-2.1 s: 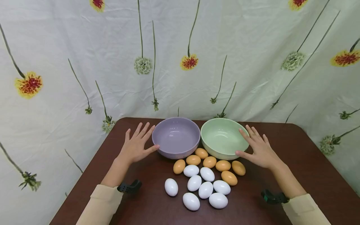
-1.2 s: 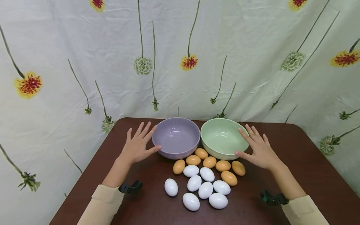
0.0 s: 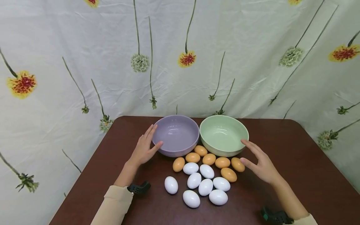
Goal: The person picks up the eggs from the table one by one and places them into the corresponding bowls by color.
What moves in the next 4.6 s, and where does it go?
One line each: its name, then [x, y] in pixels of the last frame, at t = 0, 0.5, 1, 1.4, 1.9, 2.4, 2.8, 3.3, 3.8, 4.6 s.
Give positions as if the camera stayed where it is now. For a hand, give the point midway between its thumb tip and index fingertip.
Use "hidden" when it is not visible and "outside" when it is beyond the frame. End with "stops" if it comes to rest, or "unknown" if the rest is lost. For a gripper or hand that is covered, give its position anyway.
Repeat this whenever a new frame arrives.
white egg: [222, 184] [222, 184] [222, 184] [222, 184] [221, 185] [221, 185] [221, 184] [221, 184] [222, 181] [219, 165]
right hand: [233, 150] [227, 165] [217, 185] [214, 187] [214, 184] [211, 184] [210, 183] [210, 183] [211, 180] [209, 162]

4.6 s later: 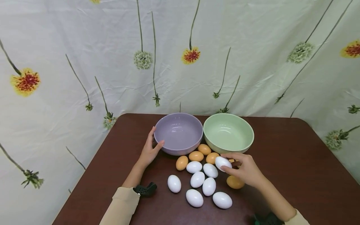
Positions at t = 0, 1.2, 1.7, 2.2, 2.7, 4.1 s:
white egg: [223, 164] [210, 144] [201, 136] [193, 130] [183, 129] [175, 136]
right hand: [213, 162] [201, 143] [192, 135] [184, 128] [175, 127] [166, 134]

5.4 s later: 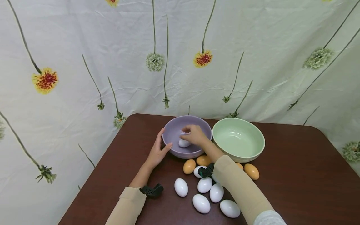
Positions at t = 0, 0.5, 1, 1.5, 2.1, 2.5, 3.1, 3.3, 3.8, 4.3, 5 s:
right hand: [174, 133] [176, 131] [182, 134] [190, 138] [197, 152] [201, 162] [209, 178] [212, 185] [218, 202] [219, 208] [222, 213]

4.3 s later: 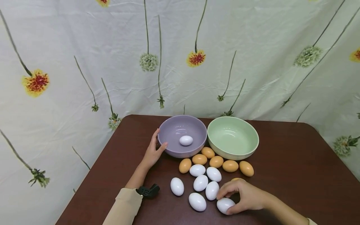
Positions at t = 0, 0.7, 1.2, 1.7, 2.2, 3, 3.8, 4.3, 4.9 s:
white egg: [226, 206] [227, 211] [226, 210] [226, 204] [223, 187] [216, 166] [204, 153] [195, 147] [188, 141]
right hand: [215, 206] [217, 211] [217, 210] [216, 203] [214, 187] [208, 166] [195, 152] [186, 146] [178, 140]

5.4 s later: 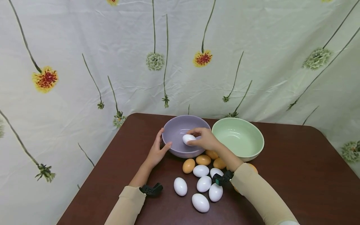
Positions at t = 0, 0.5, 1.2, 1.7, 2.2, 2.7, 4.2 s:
white egg: [190, 140] [189, 143] [190, 146] [191, 148] [191, 148] [190, 147] [192, 145]
right hand: [179, 139] [178, 143] [180, 146] [181, 147] [181, 147] [180, 144] [186, 138]

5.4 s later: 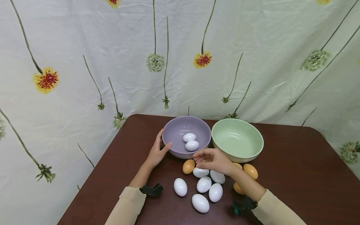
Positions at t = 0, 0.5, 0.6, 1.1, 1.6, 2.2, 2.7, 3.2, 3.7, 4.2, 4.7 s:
white egg: [200, 203] [200, 203] [200, 203] [200, 203] [200, 203] [200, 202] [201, 201] [200, 202] [198, 192] [197, 182] [194, 170]
right hand: [188, 161] [186, 175] [186, 178] [187, 190] [187, 201] [187, 205] [189, 205] [189, 205] [186, 192] [185, 181] [182, 169]

